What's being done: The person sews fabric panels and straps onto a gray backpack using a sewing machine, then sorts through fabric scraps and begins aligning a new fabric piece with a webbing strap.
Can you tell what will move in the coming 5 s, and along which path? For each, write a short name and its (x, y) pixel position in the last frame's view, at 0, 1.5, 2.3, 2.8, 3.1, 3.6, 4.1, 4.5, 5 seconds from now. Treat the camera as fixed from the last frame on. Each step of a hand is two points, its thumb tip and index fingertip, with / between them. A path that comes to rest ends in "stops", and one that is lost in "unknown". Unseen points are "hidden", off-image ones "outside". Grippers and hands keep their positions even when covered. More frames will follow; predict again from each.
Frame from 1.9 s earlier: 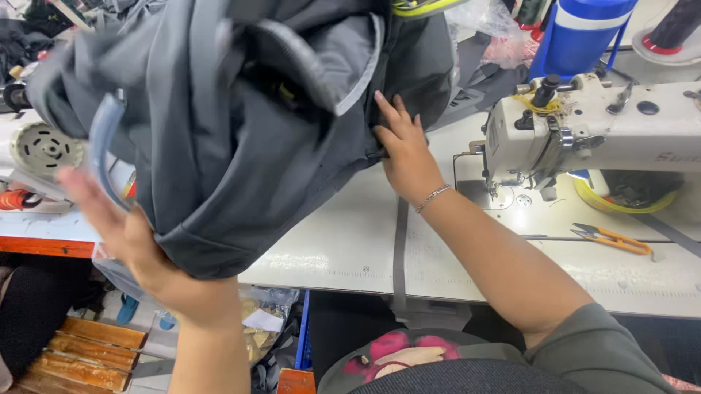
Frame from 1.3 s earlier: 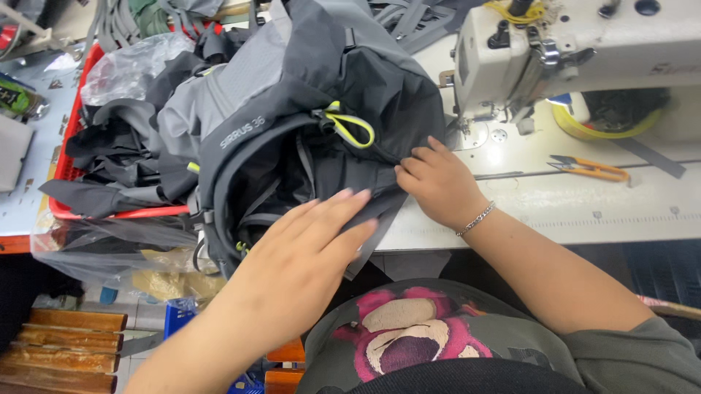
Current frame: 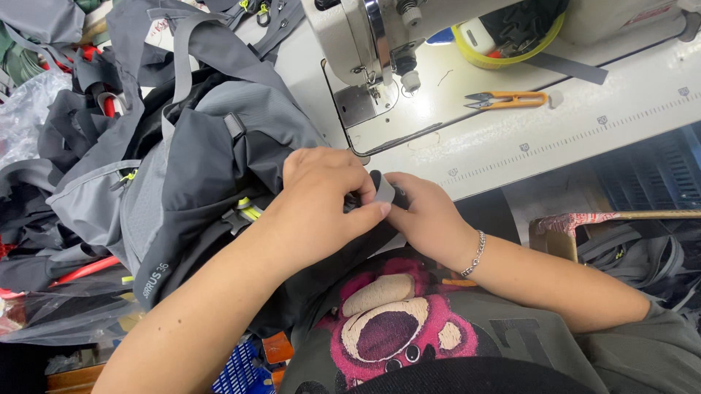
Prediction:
gray backpack: (219, 186) (215, 192) (219, 153) (222, 146) (228, 145) (232, 163) (231, 158) (229, 153) (230, 149)
gray webbing strip: (383, 195) (357, 170) (358, 153) (346, 140) (350, 141) (368, 177) (365, 169) (360, 162) (355, 165)
left hand: (381, 208)/(362, 211) (343, 158)/(351, 148) (363, 94)/(347, 80) (359, 81)/(347, 72) (359, 83)/(347, 73) (341, 117)/(333, 107) (334, 117)/(327, 106) stops
right hand: (383, 200)/(381, 185) (348, 205)/(354, 195) (398, 136)/(384, 128) (388, 145)/(376, 141) (385, 135)/(370, 133) (389, 134)/(374, 131) (396, 128)/(374, 125) (397, 114)/(378, 123) (392, 128)/(373, 129)

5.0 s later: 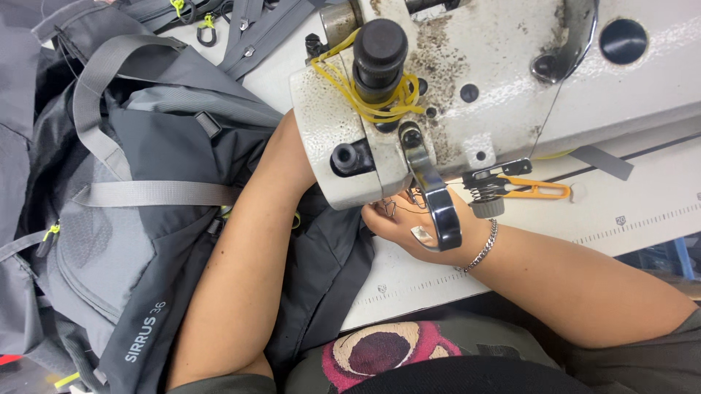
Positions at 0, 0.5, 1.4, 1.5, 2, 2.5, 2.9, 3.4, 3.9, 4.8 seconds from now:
gray backpack: (175, 219) (175, 216) (174, 266) (189, 265) (190, 254) (201, 244) (195, 257) (199, 259) (203, 258) (207, 254)
gray webbing strip: (345, 282) (344, 278) (330, 315) (328, 322) (316, 304) (315, 320) (320, 310) (324, 317) stops
left hand: (303, 152)/(297, 136) (301, 148)/(296, 132) (334, 207)/(310, 182) (339, 241)/(331, 227) (310, 230)/(328, 206) (350, 229)/(370, 195) (334, 224)/(359, 199) (353, 230)/(365, 214) (352, 233)/(367, 219) (329, 217)/(348, 189)
right hand: (387, 216)/(363, 213) (395, 214)/(372, 193) (360, 244)/(362, 237) (355, 255)/(353, 244) (342, 255)/(325, 237) (323, 261)/(324, 249) (356, 256)/(349, 238) (343, 267)/(340, 249) (343, 260)/(337, 246) (338, 272)/(328, 254)

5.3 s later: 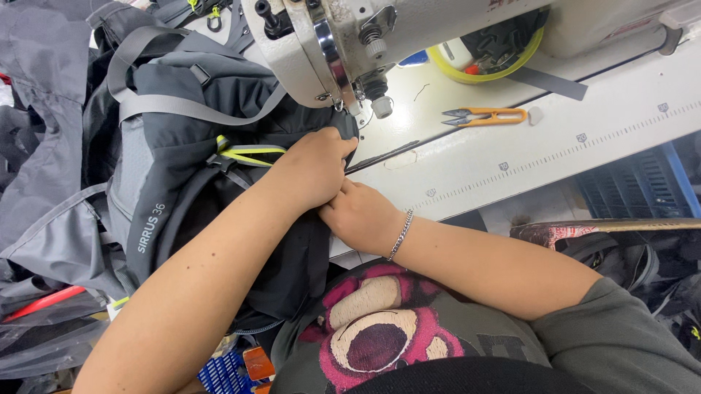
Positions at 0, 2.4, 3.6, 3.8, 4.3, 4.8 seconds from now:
gray backpack: (219, 177) (211, 117) (213, 203) (209, 197) (210, 196) (209, 184)
gray webbing strip: (318, 246) hidden (351, 215) (351, 177) (343, 129) (357, 168)
right hand: (326, 212)/(329, 211) (297, 223)/(296, 217) (370, 251)/(354, 242) (357, 256)/(349, 247) (351, 234)/(346, 226) (363, 232)/(351, 220)

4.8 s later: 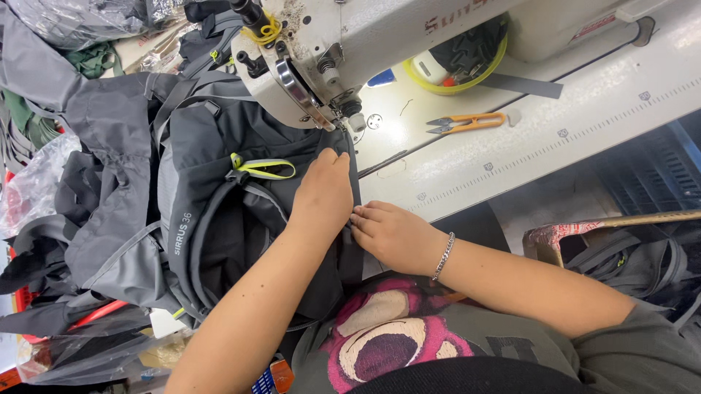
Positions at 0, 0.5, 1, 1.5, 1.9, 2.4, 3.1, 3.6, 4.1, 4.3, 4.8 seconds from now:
gray backpack: (225, 202) (227, 205) (225, 201) (228, 197) (227, 203) (229, 202) (232, 187) (232, 189) (235, 181) (235, 180) (224, 171)
gray webbing strip: (353, 181) (342, 145) (342, 142) (353, 191) (349, 151) (362, 184) (368, 222) (366, 227) (365, 226) (350, 185) (349, 178)
left hand: (337, 167)/(341, 162) (345, 176)/(348, 158) (339, 166)/(345, 147) (329, 192)/(338, 160) (348, 192)/(351, 161) (354, 187)/(352, 159) (350, 160)/(346, 133) (342, 166)/(345, 136) (341, 183)/(340, 160) (316, 204)/(319, 183) (334, 201)/(332, 202)
right hand: (359, 238)/(348, 228) (356, 237)/(349, 231) (356, 223)/(352, 219) (365, 224)/(355, 217) (365, 225)/(356, 219) (367, 220)/(369, 218) (363, 195)/(358, 190) (364, 197)/(355, 188) (366, 200)/(354, 193) (360, 214)/(348, 208) (345, 224)/(344, 221)

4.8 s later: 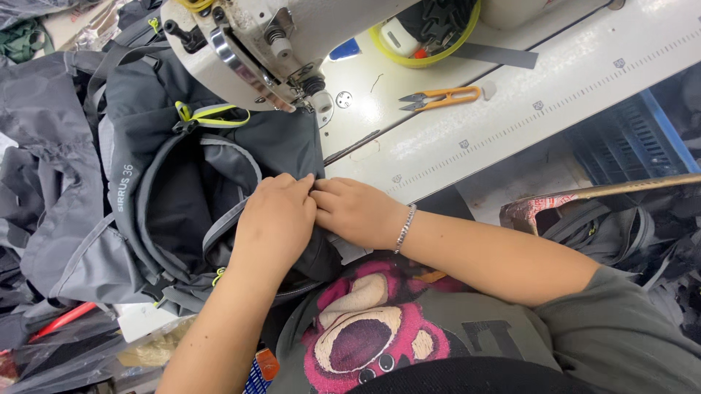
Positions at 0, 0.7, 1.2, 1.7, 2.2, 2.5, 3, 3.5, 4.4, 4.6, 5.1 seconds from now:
gray backpack: (175, 164) (177, 177) (173, 179) (184, 177) (183, 175) (181, 176) (191, 180) (189, 172) (180, 159) (174, 153) (187, 154)
gray webbing strip: (318, 164) (321, 166) (333, 196) (330, 180) (329, 177) (329, 176) (336, 175) (335, 161) (349, 213) (350, 209) (346, 207)
left hand: (303, 190)/(301, 191) (321, 186)/(312, 169) (295, 191)/(297, 175) (332, 207)/(324, 190) (338, 208)/(338, 196) (337, 206)/(337, 191) (350, 202)/(342, 186) (348, 194)/(343, 172) (332, 149)/(325, 152) (327, 137)/(320, 143) (322, 143)/(318, 132)
right hand: (317, 214)/(316, 210) (328, 229)/(332, 225) (349, 228)/(343, 219) (338, 236)/(330, 227) (342, 238)/(331, 233) (341, 238)/(334, 234) (352, 233)/(346, 230) (349, 214)/(345, 212) (340, 178)/(336, 178) (337, 170)/(331, 169) (340, 164)/(332, 163)

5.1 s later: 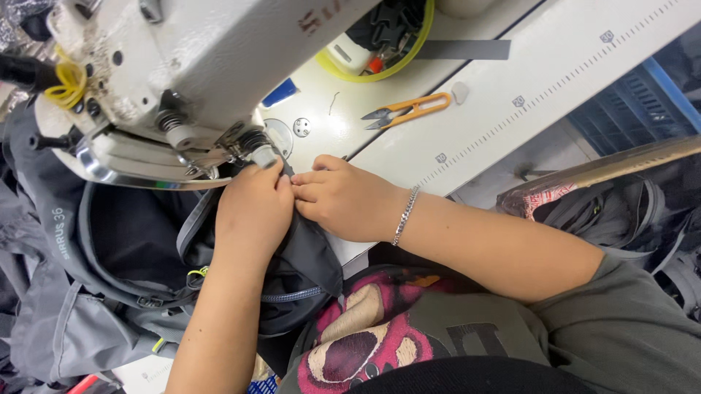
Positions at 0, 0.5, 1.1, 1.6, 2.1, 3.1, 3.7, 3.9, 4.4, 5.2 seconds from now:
gray backpack: (131, 235) (149, 250) (145, 249) (150, 253) (128, 252) (136, 242) (131, 240) (137, 234) (128, 227) (110, 211)
gray webbing strip: (323, 246) (333, 248) (332, 241) (332, 245) (327, 246) (321, 267) (316, 238) (331, 243) (315, 231) (304, 214)
left hand: (285, 179)/(279, 166) (229, 184)/(225, 191) (225, 171)/(225, 169) (252, 150)/(249, 137) (277, 205)/(259, 179) (296, 235)/(295, 208) (312, 229)/(304, 200) (311, 227)/(306, 203) (309, 219)/(303, 203) (285, 192)/(281, 185)
right hand: (304, 206)/(297, 205) (316, 209)/(310, 208) (323, 208)/(312, 202) (321, 211)/(309, 204) (329, 224)/(289, 218) (324, 277)/(318, 272) (325, 285)/(329, 277) (305, 203)/(298, 200) (279, 165)/(273, 176) (287, 164)/(273, 162)

